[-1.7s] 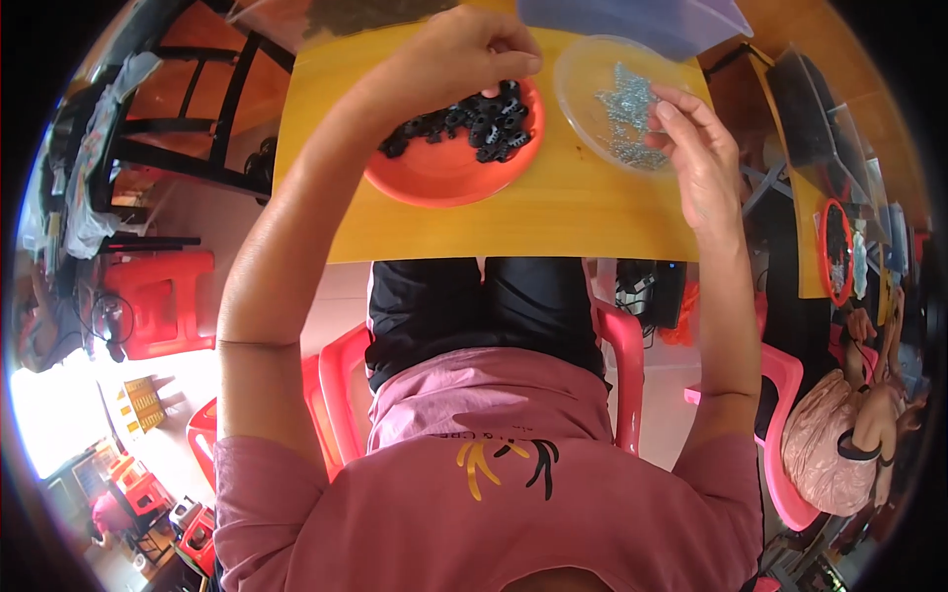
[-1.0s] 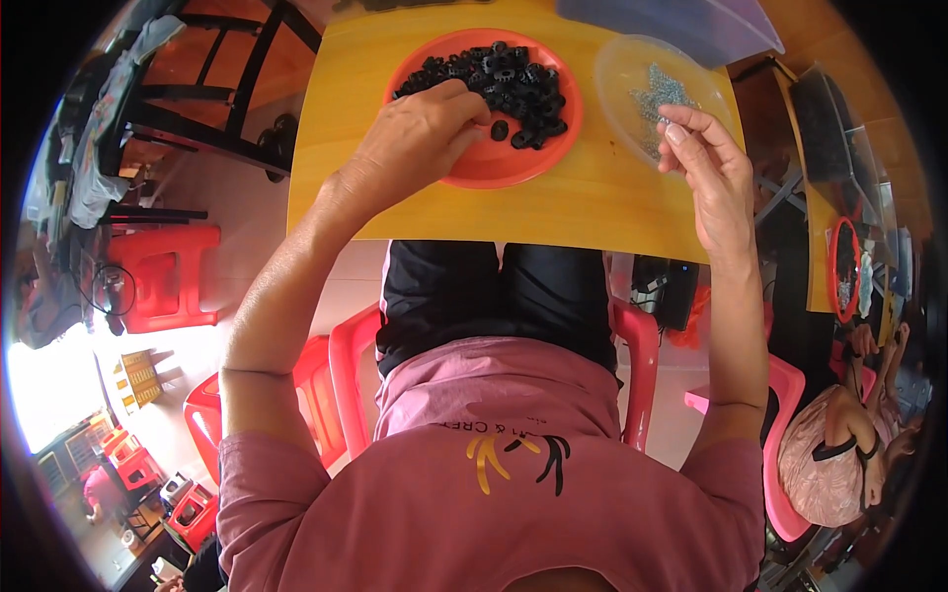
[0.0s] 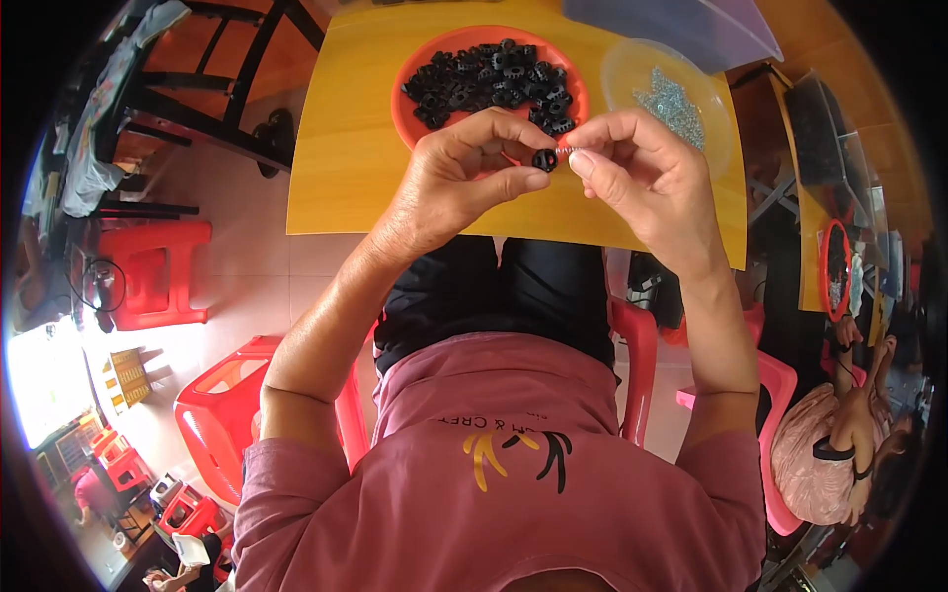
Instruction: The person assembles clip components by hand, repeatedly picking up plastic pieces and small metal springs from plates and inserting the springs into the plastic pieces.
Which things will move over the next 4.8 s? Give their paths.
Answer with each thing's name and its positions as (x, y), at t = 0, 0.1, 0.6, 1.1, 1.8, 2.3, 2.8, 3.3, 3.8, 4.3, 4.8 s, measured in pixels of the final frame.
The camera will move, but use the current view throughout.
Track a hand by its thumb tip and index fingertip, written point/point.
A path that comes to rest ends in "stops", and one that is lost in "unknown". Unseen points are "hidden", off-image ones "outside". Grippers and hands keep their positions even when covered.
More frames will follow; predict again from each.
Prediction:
black plastic clip housing: (544, 160) (545, 160) (519, 219) (471, 196) (423, 169) (444, 161) (470, 163) (469, 166) (471, 153) stops
black plastic clip insert: hidden hidden (498, 133) hidden hidden (473, 149) (480, 155) (481, 158) (483, 147) stops
left hand: (540, 174)/(546, 141) (541, 176)/(545, 146) (517, 234)/(518, 208) (469, 212)/(468, 185) (424, 180)/(424, 157) (436, 170)/(442, 151) (464, 175)/(470, 158) (466, 174)/(471, 159) (465, 163)/(472, 150) (481, 160)/(481, 146) (476, 154)/(477, 140)
right hand: (581, 160)/(576, 143) (575, 164)/(572, 151) (530, 217)/(536, 201) (490, 122)/(493, 114) (487, 127)/(488, 120) (480, 150)/(469, 137) (493, 151)/(482, 143) (489, 158)/(479, 148) (493, 148)/(488, 141) (497, 143)/(499, 136) (497, 142)/(491, 130)

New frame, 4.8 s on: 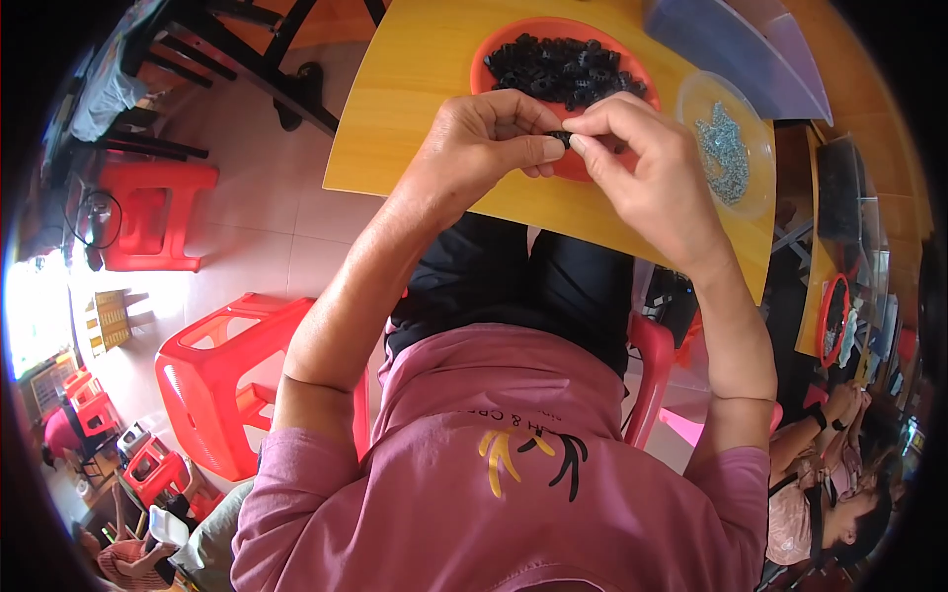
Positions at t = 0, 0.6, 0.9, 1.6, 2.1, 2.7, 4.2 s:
black plastic clip housing: (557, 138) (574, 135) (574, 132) (590, 150) hidden hidden hidden
black plastic clip insert: (567, 138) (591, 133) (590, 133) hidden hidden hidden hidden
black plastic clip housing: hidden hidden hidden hidden hidden (579, 133) (546, 121)
left hand: (558, 143)/(557, 130) (567, 141)/(571, 126) (575, 157)/(588, 118) (586, 164)/(598, 133) unknown
right hand: (584, 138)/(581, 124) (621, 106)/(558, 144) (622, 104)/(550, 115) (632, 121)/(558, 128) (701, 138)/(649, 135) (722, 174)/(692, 170) (697, 162)/(702, 157)

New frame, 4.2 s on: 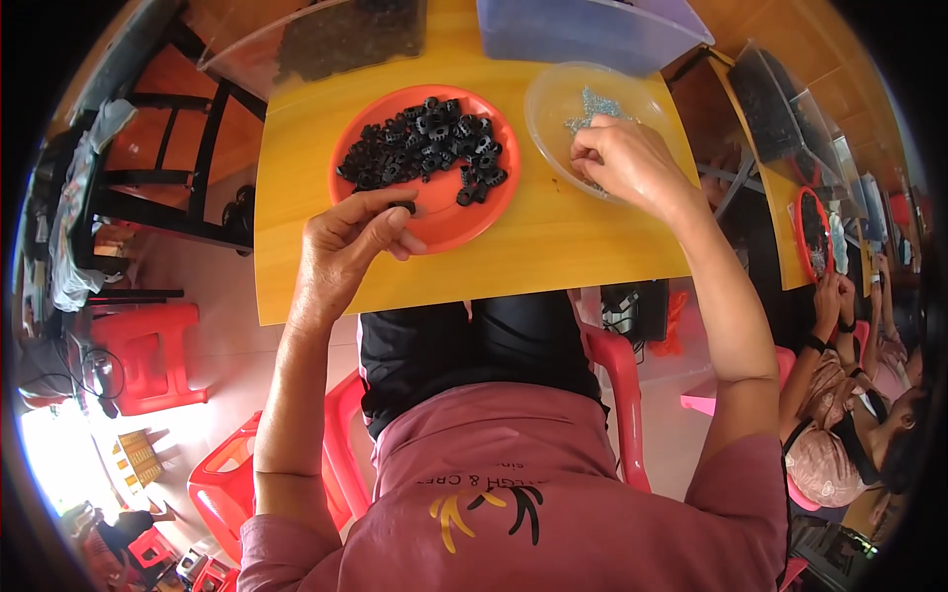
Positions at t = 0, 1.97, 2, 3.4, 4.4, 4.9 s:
black plastic clip housing: (403, 207) (471, 248) (469, 251) (389, 241) (402, 242) (407, 248)
black plastic clip insert: hidden hidden hidden (416, 197) (412, 216) (406, 239)
left hand: (403, 211)/(411, 193) (471, 265)/(468, 253) (466, 267)/(465, 254) (389, 251)/(392, 240) (398, 256)/(407, 238) (400, 257)/(413, 245)
right hand: (586, 163)/(590, 155) (476, 232)/(482, 225) (472, 235)/(480, 228) (419, 197)/(425, 189) (420, 211)/(410, 206) (411, 234)/(403, 230)

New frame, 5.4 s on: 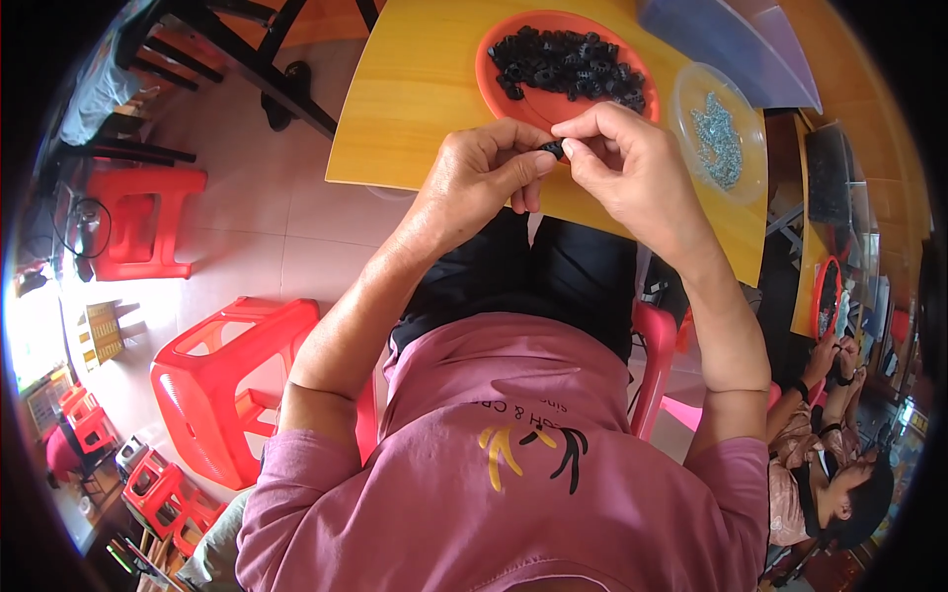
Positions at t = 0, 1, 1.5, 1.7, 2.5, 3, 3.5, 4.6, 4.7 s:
black plastic clip housing: (551, 149) (614, 116) (613, 116) (614, 128) hidden hidden hidden hidden hidden
black plastic clip insert: (561, 144) (630, 110) (626, 117) hidden hidden hidden hidden hidden hidden
black plastic clip housing: hidden hidden hidden hidden hidden hidden (566, 86) (611, 129) (613, 130)
left hand: (550, 155)/(553, 153) (610, 120)/(611, 107) (605, 131)/(616, 105) (598, 143)/(611, 117) outside (602, 115)/(599, 96) (558, 93)/(564, 77) (608, 138)/(610, 117) (614, 142)/(613, 123)
right hand: (569, 146)/(565, 133) (670, 86)/(596, 130) (655, 90)/(588, 98) (648, 104)/(582, 101) (732, 136)/(693, 120) (768, 155)/(742, 138) (709, 145)/(709, 139) (699, 128)/(692, 112) (704, 120)/(695, 104)

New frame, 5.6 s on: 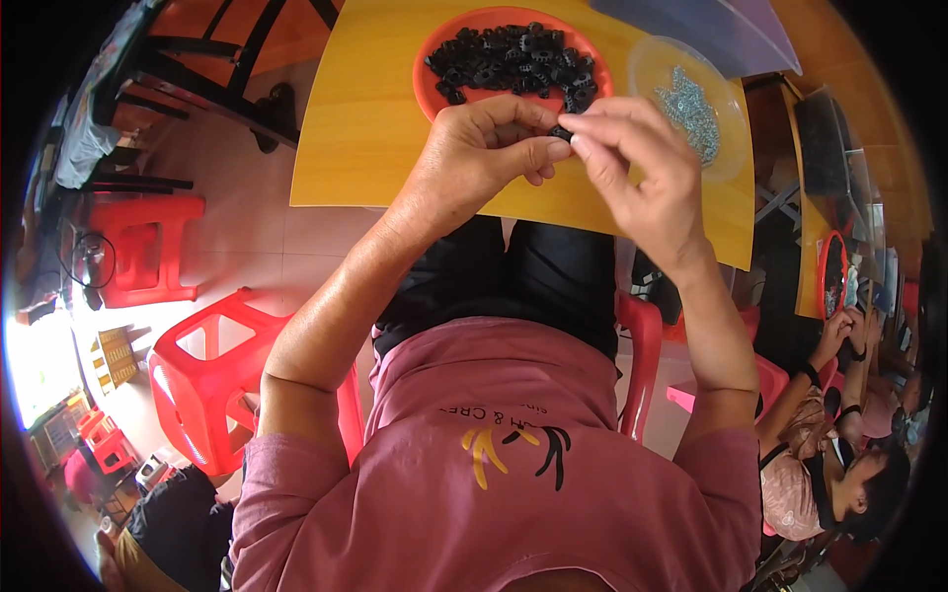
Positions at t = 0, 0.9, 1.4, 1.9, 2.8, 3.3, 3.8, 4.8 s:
black plastic clip housing: (560, 133) (476, 164) (477, 164) (471, 159) (521, 144) (517, 130) (520, 131) (523, 106)
black plastic clip insert: hidden hidden (524, 96) (518, 97) (537, 97) (539, 104) (532, 121) (532, 101)
left hand: (562, 145)/(560, 130) (474, 175)/(475, 159) (476, 176)/(478, 160) (472, 171)/(473, 155) (524, 161)/(527, 135) (514, 140)/(516, 125) (514, 140)/(517, 126) (520, 115)/(523, 104)
right hand: (585, 145)/(575, 119) (543, 100)/(530, 92) (538, 95)/(527, 87) (516, 106)/(508, 93) (549, 102)/(542, 84) (556, 99)/(541, 90) (544, 118)/(534, 110) (539, 106)/(538, 90)

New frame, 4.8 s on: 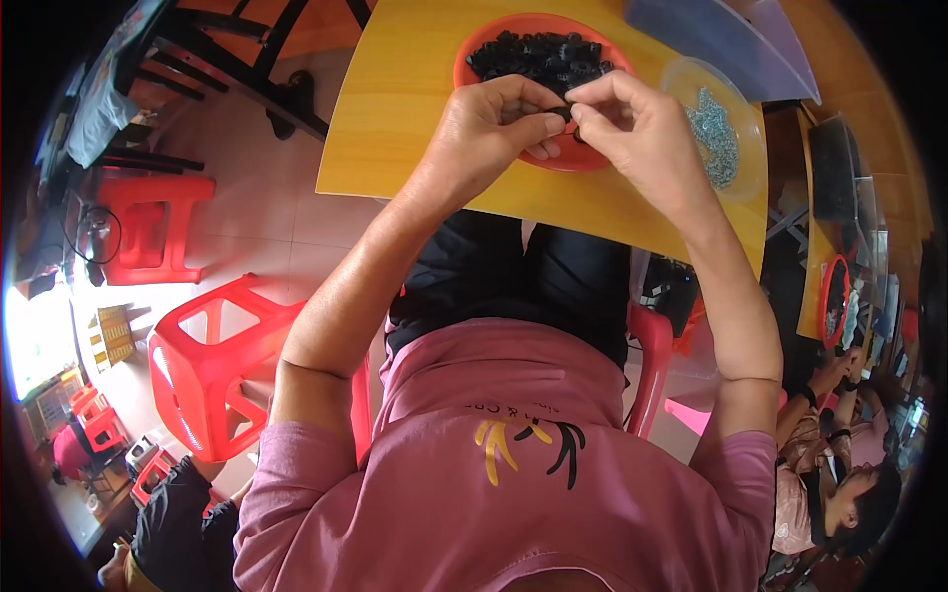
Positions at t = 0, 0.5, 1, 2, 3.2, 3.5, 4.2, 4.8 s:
black plastic clip housing: (561, 112) (567, 120) (581, 116) (585, 117) (596, 114) (608, 112) (615, 99) hidden
black plastic clip insert: (570, 108) (578, 118) (591, 116) (595, 118) hidden hidden hidden hidden
left hand: (559, 120)/(560, 110) (566, 126)/(568, 114) (580, 122)/(582, 113) (588, 123)/(589, 112) (588, 127)/(599, 100) (598, 122)/(613, 97) (612, 106)/(618, 86) outside
right hand: (578, 113)/(576, 98) (589, 121)/(597, 126) (604, 121)/(618, 132) (601, 121)/(622, 132) (630, 85)/(572, 94) (640, 88)/(586, 88) (656, 85)/(592, 82) (724, 118)/(681, 105)

